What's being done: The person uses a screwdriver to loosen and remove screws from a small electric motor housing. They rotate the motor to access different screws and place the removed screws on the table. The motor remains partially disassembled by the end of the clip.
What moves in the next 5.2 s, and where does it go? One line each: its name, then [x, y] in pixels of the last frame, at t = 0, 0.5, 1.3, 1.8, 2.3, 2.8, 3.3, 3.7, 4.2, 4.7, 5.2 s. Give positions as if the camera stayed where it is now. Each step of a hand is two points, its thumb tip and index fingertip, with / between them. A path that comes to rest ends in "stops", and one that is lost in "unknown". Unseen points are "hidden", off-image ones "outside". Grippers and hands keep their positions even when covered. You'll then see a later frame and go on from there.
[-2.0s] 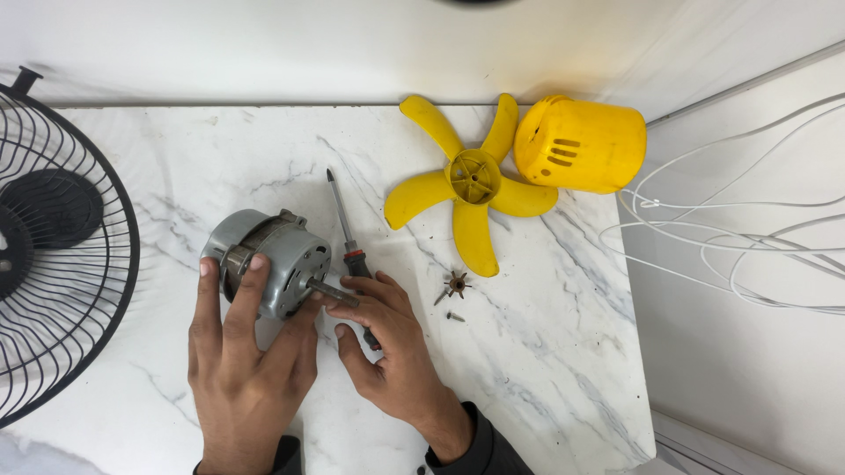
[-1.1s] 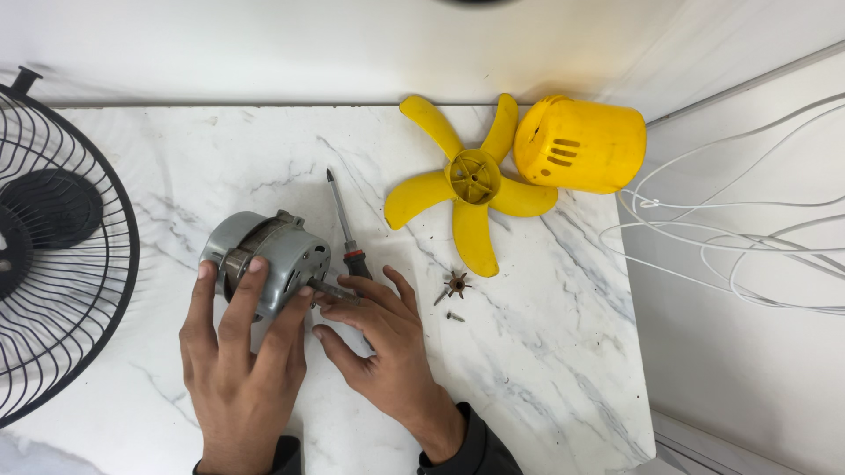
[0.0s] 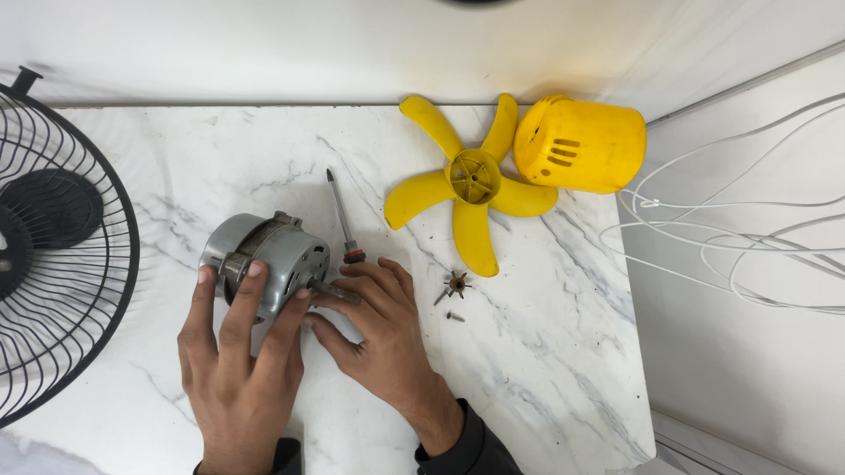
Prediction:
left hand: [299, 316]/[302, 295] [298, 314]/[304, 296] [309, 313]/[307, 305] [313, 314]/[308, 309] [314, 309]/[309, 320] [317, 305]/[313, 297] [314, 305]/[307, 308] stops
right hand: [312, 323]/[319, 301] [316, 315]/[318, 302] [315, 318]/[320, 302] [322, 317]/[326, 323] [326, 315]/[332, 312] [325, 314]/[330, 313] [321, 322]/[330, 313] [322, 321]/[334, 309] [327, 315]/[328, 310] stops

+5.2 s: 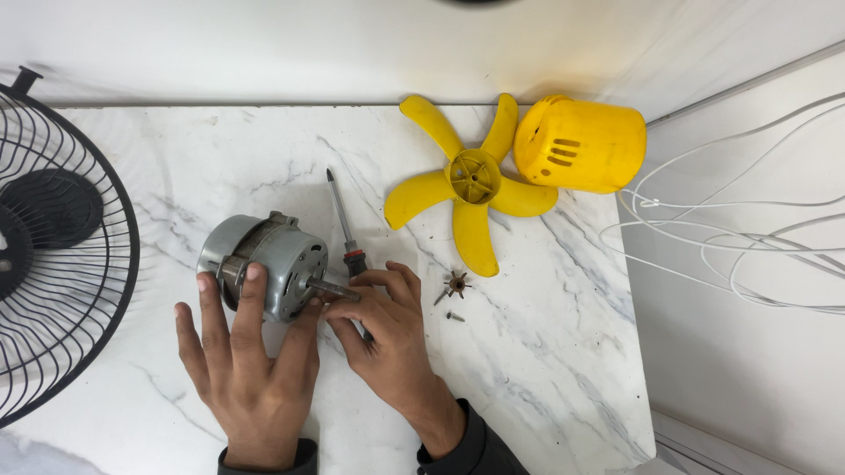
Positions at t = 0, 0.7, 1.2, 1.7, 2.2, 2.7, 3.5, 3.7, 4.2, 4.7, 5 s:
gray metal electric motor: [264, 267] [263, 265] [265, 264] [265, 264] [265, 264] [266, 262] [255, 285] [243, 283] stops
small metal screw: hidden hidden hidden [325, 309] [329, 314] [360, 300] [405, 279] stops
left hand: [314, 305]/[312, 303] [314, 308]/[319, 292] [316, 307]/[316, 295] [316, 308]/[312, 303] [314, 306]/[307, 305] [310, 302]/[298, 280] [302, 315]/[237, 291] [293, 312]/[216, 287] [308, 317]/[210, 272] [301, 317]/[183, 269] [298, 320]/[185, 270]
right hand: [327, 314]/[330, 311] [328, 310]/[335, 311] [329, 310]/[336, 310] [324, 324]/[335, 316] [335, 325]/[339, 325] [410, 290]/[410, 281] [356, 315]/[353, 296] [361, 316]/[357, 297] [364, 352]/[373, 284] [361, 347]/[369, 308] [377, 322]/[392, 295]

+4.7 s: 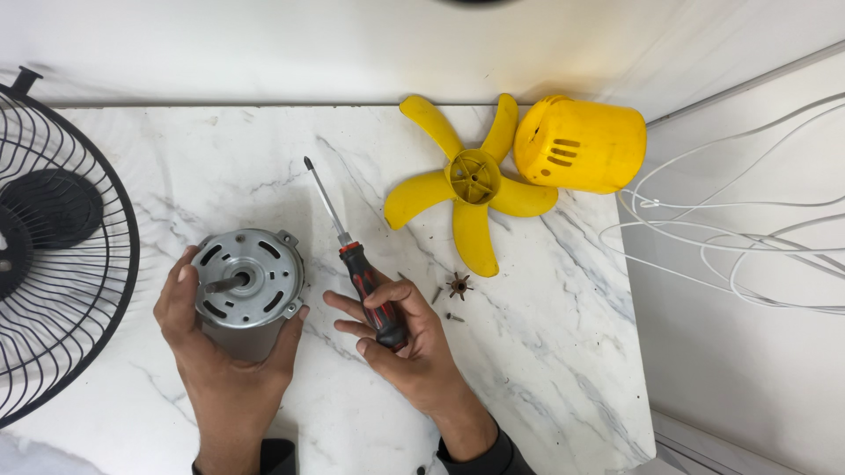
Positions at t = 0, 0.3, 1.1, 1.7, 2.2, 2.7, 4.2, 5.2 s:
gray metal electric motor: [248, 278] [248, 279] [250, 279] [260, 275] [276, 267] [283, 264] [285, 266] [278, 265]
red and black screwdriver: [354, 259] [356, 269] [348, 355] [411, 308] [433, 300] [434, 316] [400, 360] [401, 362]
left hand: [301, 315]/[183, 267] [297, 318]/[185, 268] [305, 313]/[194, 264] [315, 312]/[201, 263] [317, 312]/[206, 257] [325, 308]/[228, 260] [324, 314]/[269, 273] [322, 314]/[314, 301]
right hand: [360, 345]/[368, 307] [376, 321]/[390, 294] [296, 387]/[325, 327] [367, 314]/[386, 303] [417, 301]/[433, 263] [395, 313]/[469, 258] [360, 345]/[437, 298] [363, 346]/[414, 307]

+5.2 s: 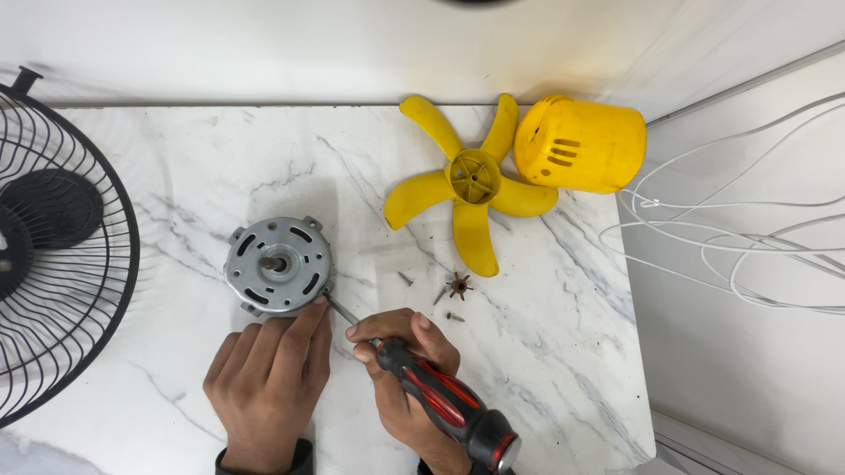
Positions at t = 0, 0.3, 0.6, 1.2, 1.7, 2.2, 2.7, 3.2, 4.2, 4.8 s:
red and black screwdriver: [403, 363] [409, 365] [406, 365] [396, 370] [370, 384] [392, 356] [421, 308] [427, 295] [423, 294] [420, 298]
left hand: [323, 315]/[315, 302] [327, 313]/[318, 300] [327, 312]/[321, 295] [292, 320]/[263, 310] [330, 301]/[204, 258] [318, 306]/[225, 272] [319, 306]/[233, 274] [319, 314]/[252, 286] [299, 314]/[270, 282] [335, 300]/[258, 284]
right hand: [364, 347]/[417, 307] [366, 345]/[420, 313] [361, 345]/[412, 311] [351, 356]/[404, 320] [333, 365]/[371, 338] [345, 358]/[391, 301] [385, 314]/[423, 260] [397, 301]/[424, 253] [442, 282]/[417, 261] [419, 290]/[406, 261]

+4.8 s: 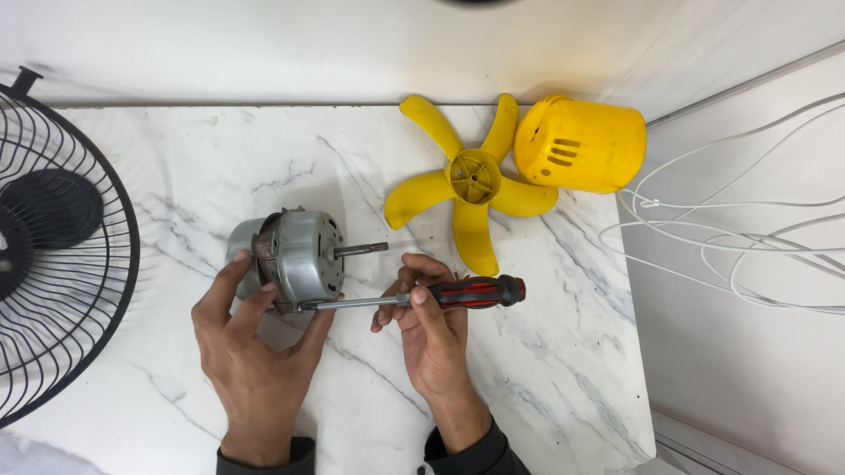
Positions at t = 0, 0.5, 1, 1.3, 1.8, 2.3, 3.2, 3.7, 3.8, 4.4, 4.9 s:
red and black screwdriver: [420, 298] [413, 298] [411, 291] [411, 282] [415, 285] stops
left hand: [335, 300]/[258, 284] [339, 297]/[248, 272] [319, 317]/[232, 288] [309, 310]/[241, 289] [305, 312]/[249, 303] [306, 310]/[244, 301] [306, 310]/[237, 293] [302, 311]/[230, 298] [305, 309]/[238, 296] [304, 310]/[242, 294] [302, 311]/[253, 294]
right hand: [418, 291]/[406, 261] [414, 292]/[402, 267] [416, 288]/[408, 253] [420, 279]/[420, 239] [433, 277]/[428, 241] [442, 280]/[423, 268] [447, 282]/[423, 271] [440, 285]/[420, 272] [441, 286]/[421, 273] [445, 283]/[425, 270] [447, 280]/[430, 270]

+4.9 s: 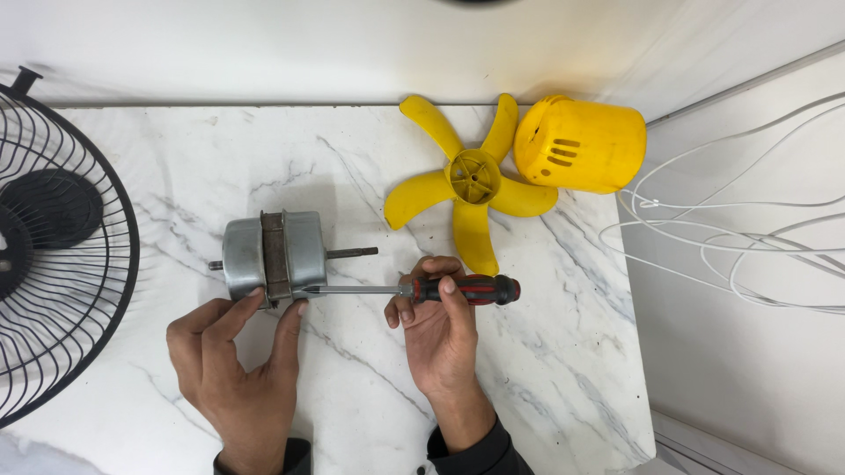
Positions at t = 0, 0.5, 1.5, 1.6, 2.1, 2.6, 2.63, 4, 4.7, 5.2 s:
red and black screwdriver: [417, 289] [419, 295] [410, 341] [409, 341] [386, 334] [373, 333] [373, 333] [386, 330] [387, 288] [387, 288]
left hand: [301, 311]/[252, 295] [300, 312]/[254, 296] [322, 303]/[310, 308] [323, 300]/[309, 301] [305, 304]/[298, 301] [307, 305]/[305, 300] [308, 305]/[305, 301] [339, 333]/[348, 325] [325, 328]/[310, 331] [314, 303]/[260, 273]
right hand: [447, 281]/[429, 270] [448, 284]/[433, 277] [411, 297]/[411, 256] [406, 298]/[407, 259] [365, 306]/[425, 241] [366, 300]/[417, 242] [366, 300]/[417, 242] [359, 299]/[385, 268] [344, 327]/[337, 313] [332, 327]/[327, 311]

